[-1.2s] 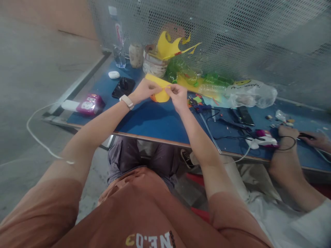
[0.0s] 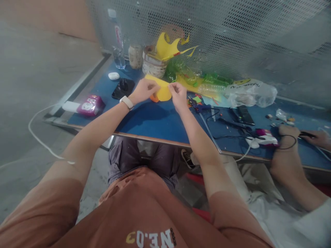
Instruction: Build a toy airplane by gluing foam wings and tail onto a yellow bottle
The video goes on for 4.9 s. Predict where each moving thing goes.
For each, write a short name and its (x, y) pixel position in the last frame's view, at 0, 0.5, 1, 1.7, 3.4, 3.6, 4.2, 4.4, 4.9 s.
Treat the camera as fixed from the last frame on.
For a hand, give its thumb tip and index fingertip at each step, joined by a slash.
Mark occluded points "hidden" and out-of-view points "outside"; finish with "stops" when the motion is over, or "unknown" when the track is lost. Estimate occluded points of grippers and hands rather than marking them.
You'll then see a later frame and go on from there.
yellow foam wing piece: (163, 94) (163, 95) (161, 96) (161, 90) (163, 94) (162, 95) (160, 99) stops
left hand: (163, 87)/(156, 90) (161, 90)/(156, 93) (161, 91)/(155, 93) (159, 83)/(154, 89) (158, 93)/(154, 93) (159, 97)/(153, 96) (155, 104)/(150, 102) stops
right hand: (165, 80)/(167, 88) (160, 85)/(165, 90) (159, 85)/(162, 89) (159, 87)/(162, 85) (154, 87)/(161, 86) (155, 91)/(160, 90) (158, 103)/(165, 101) (158, 107)/(167, 105) (156, 108)/(165, 106)

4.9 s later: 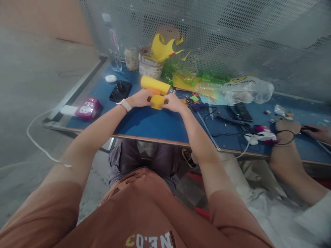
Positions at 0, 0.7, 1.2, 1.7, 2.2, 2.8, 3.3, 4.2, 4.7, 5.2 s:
yellow foam wing piece: (157, 101) (157, 101) (158, 100) (158, 100) (158, 97) (155, 95) stops
blue hot glue gun: (195, 104) (195, 104) (195, 104) (195, 104) (195, 104) (193, 102) (194, 105) (192, 77) (180, 91) (178, 94)
left hand: (154, 106)/(148, 103) (154, 107)/(150, 103) (155, 104)/(148, 102) (155, 102)/(148, 103) (157, 97)/(146, 98) (156, 93)/(144, 95) unknown
right hand: (154, 108)/(163, 106) (154, 109)/(163, 106) (154, 108)/(163, 106) (156, 108)/(163, 106) (155, 106)/(167, 104) (190, 104)/(190, 101) (198, 111)/(194, 104) (178, 83)/(179, 78) (171, 88)/(171, 101) (171, 95)/(173, 104)

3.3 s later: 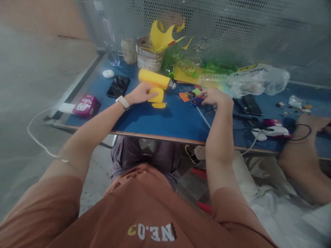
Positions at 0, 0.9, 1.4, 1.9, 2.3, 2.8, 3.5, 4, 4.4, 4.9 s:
blue hot glue gun: (197, 99) (192, 67) (179, 84) (178, 88) stops
right hand: (201, 105)/(197, 98) (178, 75)/(180, 69) (169, 80)/(171, 95) (170, 88)/(174, 99) (169, 88)/(173, 99) (168, 89)/(174, 99) (167, 90)/(173, 98) (169, 90)/(176, 99) (166, 91)/(177, 99) (168, 91)/(179, 98)

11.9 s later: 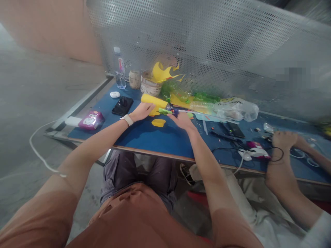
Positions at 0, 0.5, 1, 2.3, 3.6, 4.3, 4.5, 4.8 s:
yellow foam wing piece: (159, 123) (159, 123) (159, 123) (159, 123) (159, 123) (159, 123) (159, 123) (180, 121)
blue hot glue gun: (174, 112) (175, 112) (176, 110) (175, 111) (176, 111) (191, 111) (191, 116) (186, 117)
right hand: (164, 113)/(174, 119) (164, 112)/(174, 119) (167, 109)/(176, 117) (167, 113)/(175, 118) (167, 112)/(174, 116) (189, 117)/(190, 112) (192, 122)/(191, 116) (183, 121)/(184, 116)

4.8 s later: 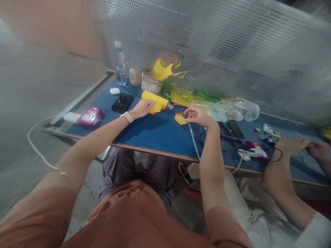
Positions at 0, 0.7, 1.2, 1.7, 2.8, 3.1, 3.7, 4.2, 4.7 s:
yellow foam wing piece: (156, 107) (156, 108) (154, 104) (152, 102) (152, 103) (152, 103) (153, 99) (160, 111) (160, 115)
yellow foam wing piece: (180, 119) (173, 112) (172, 105) (167, 91) (160, 102) (161, 102) (162, 101) (162, 121) (160, 122)
left hand: (154, 102)/(148, 109) (154, 102)/(148, 108) (152, 98)/(147, 106) (149, 95)/(146, 103) (150, 96)/(149, 103) (149, 95)/(149, 101) (147, 93)/(148, 100) (160, 107)/(155, 113) (161, 113)/(155, 117)
right hand: (183, 120)/(184, 115) (176, 115)/(172, 116) (176, 110)/(172, 110) (164, 91)/(166, 92) (154, 102)/(158, 94) (156, 103)/(161, 98) (157, 103)/(160, 100) (160, 121)/(164, 122) (158, 122)/(164, 121)

